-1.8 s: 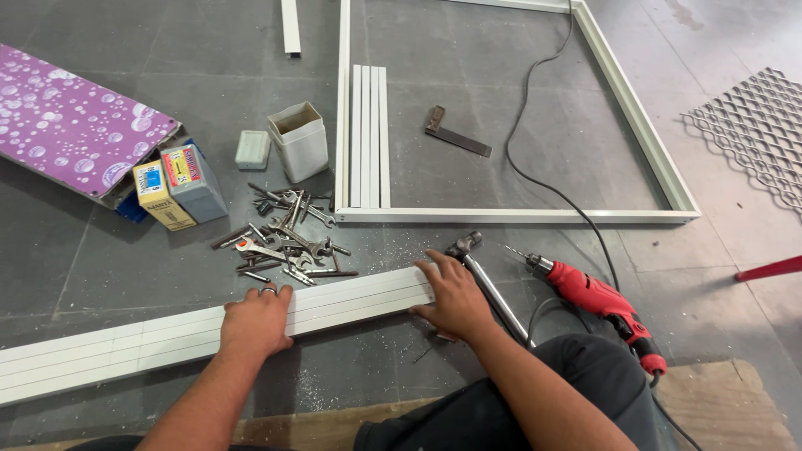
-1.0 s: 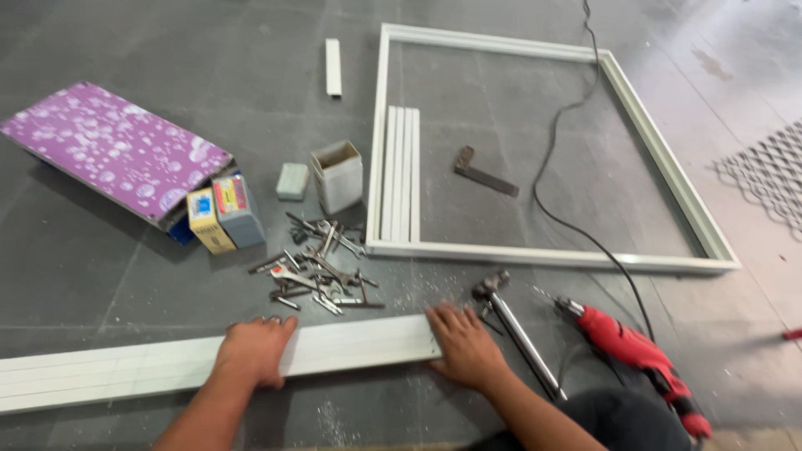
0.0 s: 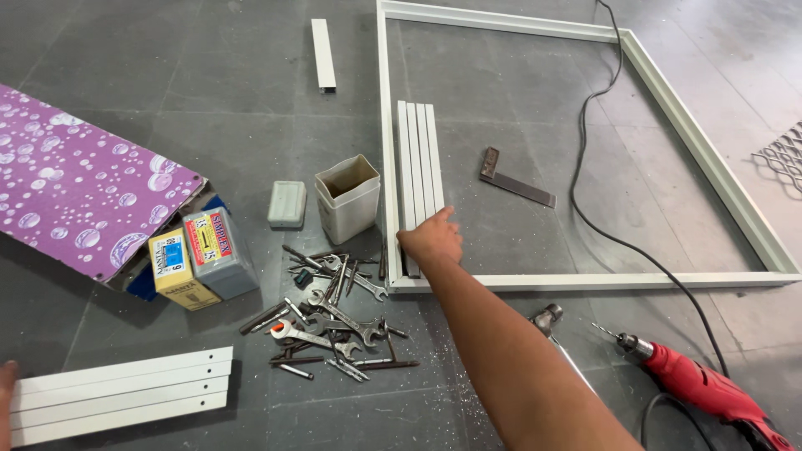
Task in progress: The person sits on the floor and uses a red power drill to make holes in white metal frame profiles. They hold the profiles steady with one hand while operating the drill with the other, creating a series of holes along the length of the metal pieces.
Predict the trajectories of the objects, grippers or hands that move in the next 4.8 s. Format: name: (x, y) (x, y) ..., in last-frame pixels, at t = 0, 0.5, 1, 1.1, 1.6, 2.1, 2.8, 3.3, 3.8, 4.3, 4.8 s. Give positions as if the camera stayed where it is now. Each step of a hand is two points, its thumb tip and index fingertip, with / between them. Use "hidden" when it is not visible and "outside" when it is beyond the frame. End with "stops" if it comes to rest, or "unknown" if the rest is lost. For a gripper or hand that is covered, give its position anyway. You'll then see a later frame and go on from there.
bundle of long white metal profiles: (113, 395) outside stops
bundle of short white metal profiles: (420, 175) (414, 180) outside outside (309, 444) stops
left hand: (63, 433)/(60, 356) (180, 405)/(144, 326) outside/(369, 402) outside/(364, 395) outside/(352, 385) stops
right hand: (402, 235)/(452, 211) (455, 297)/(484, 245) outside/(394, 410) outside/(423, 378) (472, 359)/(449, 346) (466, 359)/(451, 344) (450, 373)/(447, 375) (466, 379)/(453, 370) (481, 412)/(458, 380) (480, 410)/(459, 372) (509, 367)/(500, 340)

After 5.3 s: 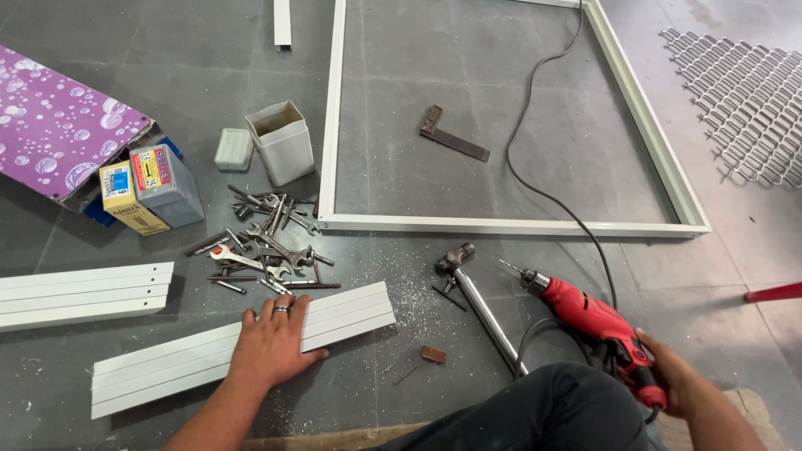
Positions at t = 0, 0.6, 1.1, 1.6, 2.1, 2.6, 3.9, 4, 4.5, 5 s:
red corded power drill: (594, 317) (628, 247) (521, 247) (454, 311) (426, 320) (424, 320) (370, 315) (367, 318) (362, 323) (354, 326)
right hand: (634, 327)/(619, 358) (646, 272)/(678, 281) (558, 279)/(542, 218) (495, 340)/(473, 274) (470, 349)/(445, 281) (475, 349)/(444, 280) (412, 342)/(409, 283) (410, 346)/(409, 286) (415, 350)/(404, 295) (411, 348)/(399, 301)

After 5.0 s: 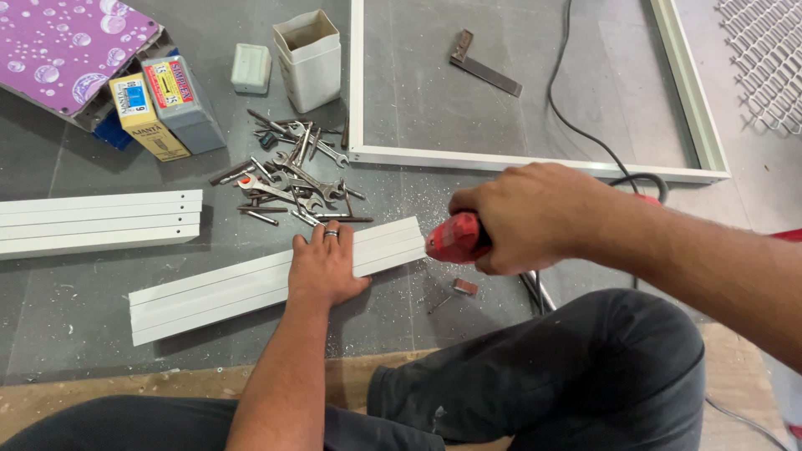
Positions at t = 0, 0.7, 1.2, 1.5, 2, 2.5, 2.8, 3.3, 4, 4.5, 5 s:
red corded power drill: (466, 237) (473, 239) (475, 241) (475, 236) (473, 240) (475, 243) (497, 242) (487, 241) (487, 243) (484, 247) (479, 249)
left hand: (365, 283)/(342, 232) (367, 284)/(345, 232) (367, 286)/(346, 233) (366, 286)/(346, 234) (367, 286)/(348, 233) (368, 286)/(349, 234) (368, 283)/(349, 232) (369, 282)/(357, 232) stops
right hand: (490, 268)/(470, 225) (499, 270)/(468, 220) (501, 266)/(480, 228) (502, 264)/(474, 225) (505, 266)/(482, 229) (502, 270)/(481, 232) (522, 276)/(476, 220) (521, 267)/(466, 226) (524, 272)/(468, 231) (518, 268)/(465, 233) (505, 271)/(467, 228)

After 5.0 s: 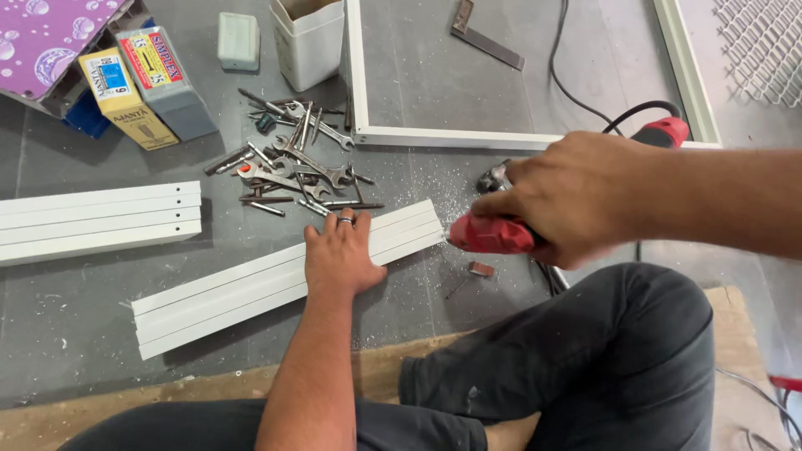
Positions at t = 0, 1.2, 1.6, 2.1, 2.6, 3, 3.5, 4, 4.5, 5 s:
red corded power drill: (504, 232) (506, 253) (507, 243) (496, 233) (536, 182) (552, 198) (542, 191) (539, 193) (509, 204) (504, 206)
right hand: (535, 254)/(488, 210) (556, 240)/(514, 234) (565, 232)/(503, 229) (534, 229)/(485, 226) (571, 215)/(520, 162) (573, 233)/(535, 173) (561, 225)/(527, 166) (558, 227)/(525, 167) (525, 238)/(506, 182) (525, 241)/(489, 184)

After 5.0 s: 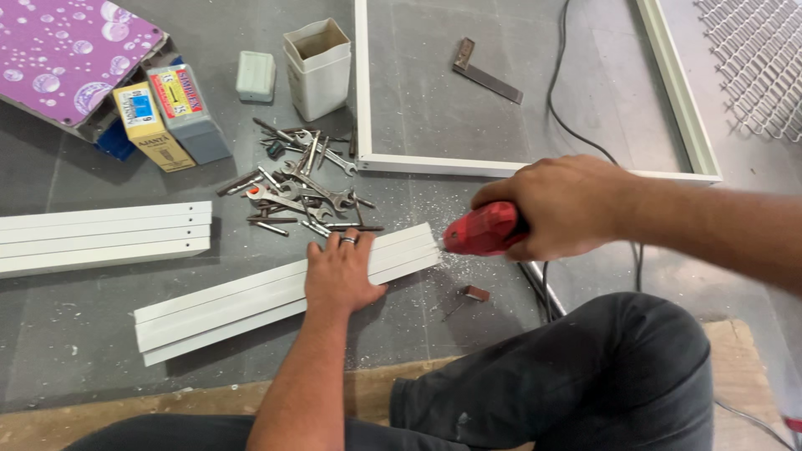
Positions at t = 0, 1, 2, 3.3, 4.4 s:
red corded power drill: (491, 228) (507, 229) (508, 236) (499, 234) (528, 207)
right hand: (510, 262)/(479, 207) (545, 251)/(485, 211) (547, 257)/(479, 225) (523, 254)/(473, 221) (547, 240)/(515, 184)

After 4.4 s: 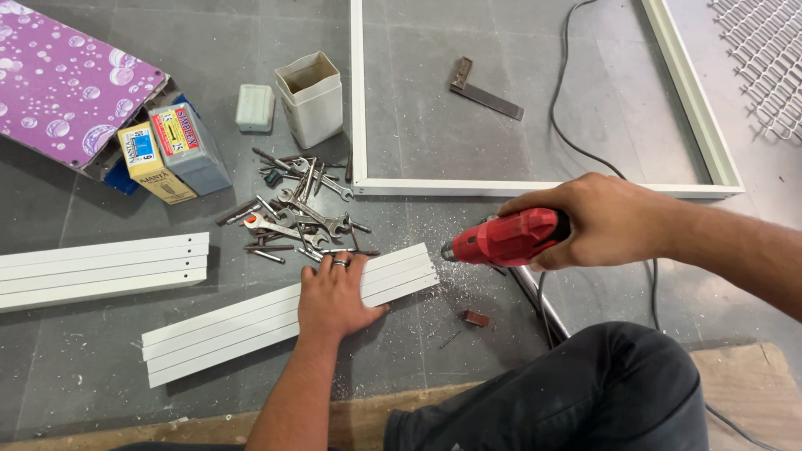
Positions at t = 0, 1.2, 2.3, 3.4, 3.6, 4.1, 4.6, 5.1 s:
red corded power drill: (514, 237) (499, 231) (480, 216) (499, 224) (498, 225) (489, 226) (473, 219) (489, 227)
right hand: (533, 271)/(501, 212) (513, 264)/(488, 205) (506, 249)/(470, 200) (518, 257)/(490, 202) (518, 258)/(489, 200) (504, 259)/(486, 205) (488, 253)/(467, 198) (503, 260)/(479, 205)

